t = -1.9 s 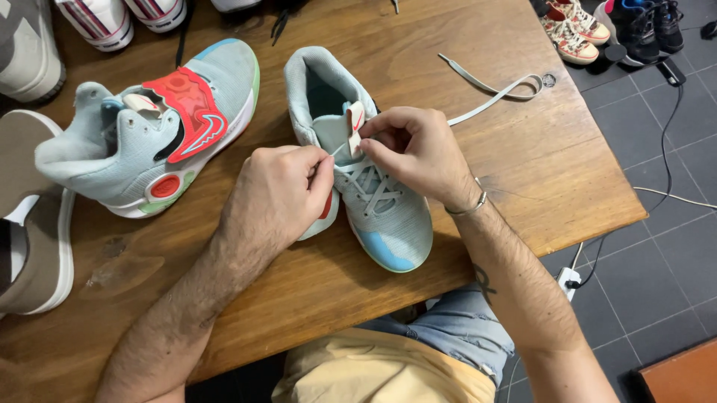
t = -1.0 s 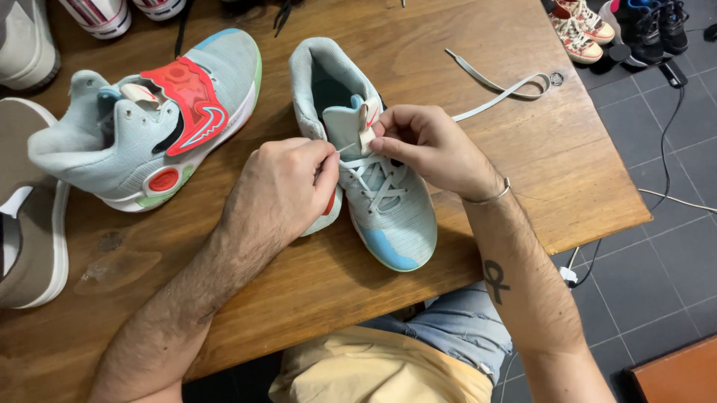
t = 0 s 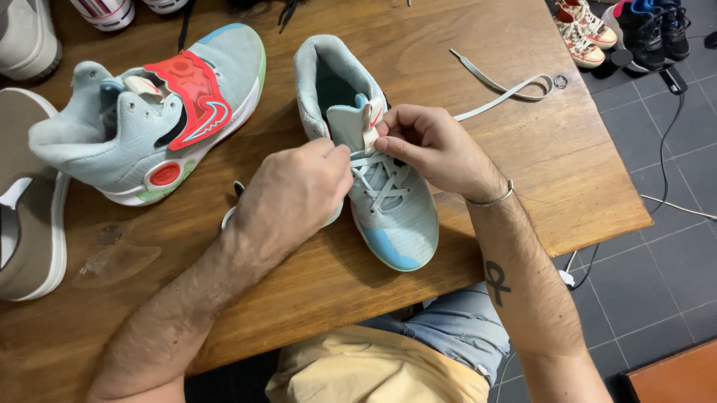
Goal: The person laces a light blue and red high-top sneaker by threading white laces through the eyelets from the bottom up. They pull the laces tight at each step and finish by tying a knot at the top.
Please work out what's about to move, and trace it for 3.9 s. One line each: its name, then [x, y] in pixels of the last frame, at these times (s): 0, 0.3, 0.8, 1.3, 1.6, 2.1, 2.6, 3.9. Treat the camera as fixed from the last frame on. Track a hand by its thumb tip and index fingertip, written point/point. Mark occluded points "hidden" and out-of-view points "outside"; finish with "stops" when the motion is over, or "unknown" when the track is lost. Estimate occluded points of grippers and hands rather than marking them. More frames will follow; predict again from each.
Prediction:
white shoelace: [354, 160] [357, 158] [359, 158] [354, 161] [357, 161] [362, 155] [362, 154] [395, 120]
left hand: [337, 168]/[333, 178] [334, 175]/[337, 180] [335, 173]/[341, 177] [337, 169]/[338, 176] [347, 157]/[338, 166] [349, 138]/[348, 156] [350, 130]/[354, 135] [352, 147]/[351, 142]
right hand: [375, 144]/[374, 146] [375, 141]/[374, 143] [375, 139]/[375, 141] [375, 139]/[375, 141] [371, 141]/[372, 142] [382, 135]/[373, 130] [379, 133]/[370, 123] [440, 81]/[442, 87]

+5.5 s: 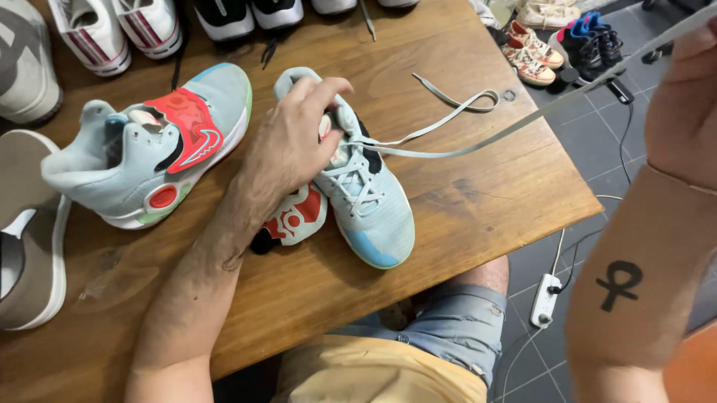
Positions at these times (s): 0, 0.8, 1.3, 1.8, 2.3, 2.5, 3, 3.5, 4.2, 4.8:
white shoelace: [470, 149] [431, 197] [360, 156] [356, 150] [367, 138] [368, 135] [368, 138] [380, 147] [478, 159] [453, 184]
left hand: [333, 135]/[345, 96] [346, 145]/[365, 132] [347, 161]/[337, 152] [326, 145]/[336, 132] [330, 135]/[347, 130] [334, 134]/[343, 118] [365, 128]/[366, 126] [372, 153]/[379, 121] [361, 146]/[369, 127] [378, 187]/[396, 158]
right hand: [708, 64]/outside [569, 24]/[570, 30] [350, 168]/[372, 157] [360, 151]/[366, 157] [357, 147]/[362, 145] [359, 140]/[363, 144] [365, 136]/[377, 152] [389, 143]/[397, 162] [683, 184]/[674, 208] [568, 174]/[563, 180]

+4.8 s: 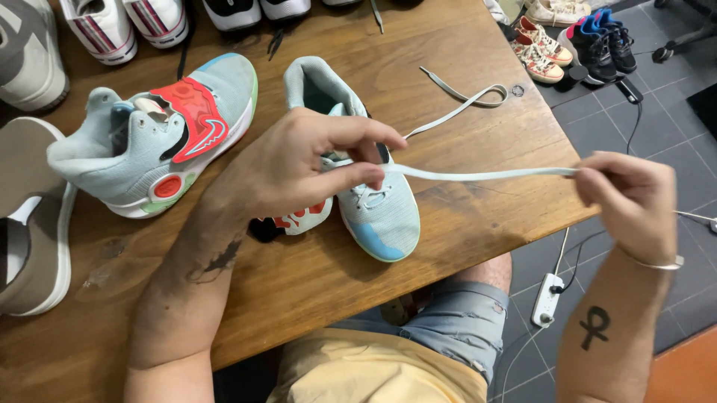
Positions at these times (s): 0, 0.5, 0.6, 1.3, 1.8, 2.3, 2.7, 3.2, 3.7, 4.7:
white shoelace: [459, 176] [335, 167] [321, 183] [320, 182] [335, 177] [367, 148] [364, 143] [349, 121] [348, 119] [342, 145]
left hand: [383, 175]/[402, 146] [285, 231]/[309, 193] [272, 246]/[299, 214] [256, 235]/[274, 231] [311, 190]/[315, 181] [370, 144]/[359, 152] [358, 140]/[354, 138] [338, 119]/[335, 123] [338, 118]/[337, 125] [342, 117]/[347, 121]
right hand: [578, 170]/[572, 175] [398, 125]/[393, 123] [382, 130]/[384, 129] [378, 130]/[368, 128] [364, 147]/[369, 140] [367, 157]/[377, 147] [367, 150]/[384, 141] [357, 114]/[359, 97] [362, 113]/[360, 101] [359, 118]/[356, 102]

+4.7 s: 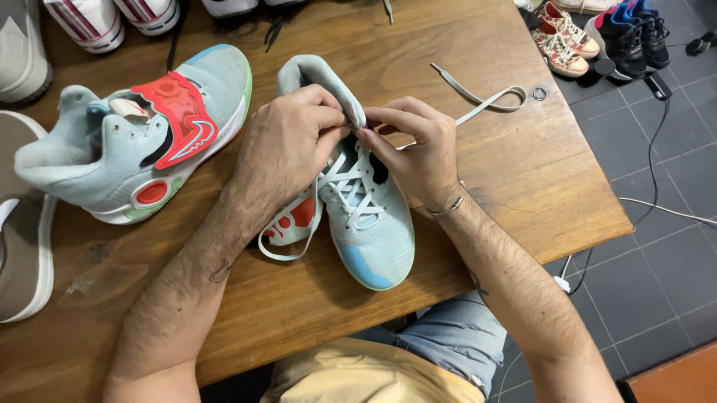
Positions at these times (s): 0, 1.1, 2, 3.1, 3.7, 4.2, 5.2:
white shoelace: [342, 157] [344, 153] [368, 121] [429, 126] [377, 125] [372, 129] [386, 116]
left hand: [343, 126]/[349, 129] [347, 123]/[352, 127] [344, 147]/[333, 154] [327, 143]/[338, 143] [333, 125]/[323, 124] [343, 147]/[340, 92] [342, 126]/[331, 85]
right hand: [362, 127]/[359, 110] [359, 130]/[361, 116] [395, 105]/[393, 104] [619, 47]/[651, 35] [385, 115]/[394, 143] [376, 124]/[375, 139] [405, 94]/[420, 120]

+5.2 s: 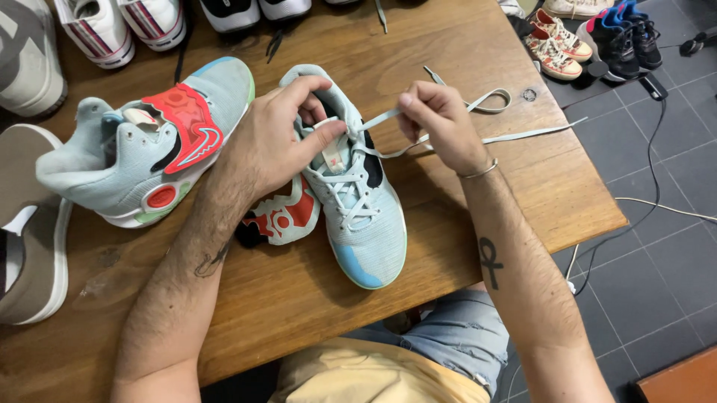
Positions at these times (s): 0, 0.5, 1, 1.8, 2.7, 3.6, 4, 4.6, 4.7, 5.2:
light blue sneaker with open red strap: [350, 181] [347, 181] [347, 181] [347, 181] [347, 181] [331, 176] [337, 174] [343, 173] stops
white shoelace: [383, 118] [419, 97] [388, 108] [376, 147] [325, 222] [174, 181] [186, 192] [175, 251] [159, 288] [223, 255]
left hand: [341, 128]/[330, 89] [366, 157]/[368, 156] [405, 172]/[406, 171] [370, 157]/[367, 142] [293, 188]/[298, 180] outside outside outside outside [210, 295]/[218, 277]
right hand: [400, 96]/[416, 120] [485, 21]/[495, 67] [434, 13]/[439, 12] [391, 146]/[392, 155] [389, 199]/[376, 184] [342, 176]/[340, 181] [344, 175]/[346, 177] [361, 175]/[358, 169] [353, 198]/[350, 193] [296, 311]/[287, 245]

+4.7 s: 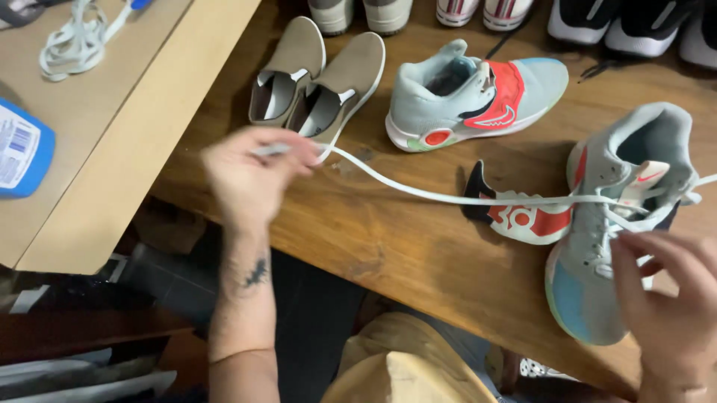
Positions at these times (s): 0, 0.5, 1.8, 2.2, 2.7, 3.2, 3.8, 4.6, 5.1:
white shoelace: [437, 197] [568, 211] [585, 195] [549, 203] [592, 195] [552, 230] [472, 257] [440, 265] [565, 231]
left hand: [312, 142]/[307, 137] [537, 233]/[545, 224] [597, 195]/[567, 196] [527, 201]/[504, 214] [588, 196]/[584, 185] [531, 236]/[513, 253] [444, 263]/[431, 286] [343, 205]/[346, 215] [553, 324]/[532, 324]
right hand: [618, 239]/[624, 233] [526, 293]/[567, 237] [512, 274]/[516, 260] [540, 263]/[541, 251] [525, 269]/[528, 257] [551, 264]/[525, 243] [458, 254]/[440, 271] [483, 302]/[468, 296] [576, 335]/[567, 330]

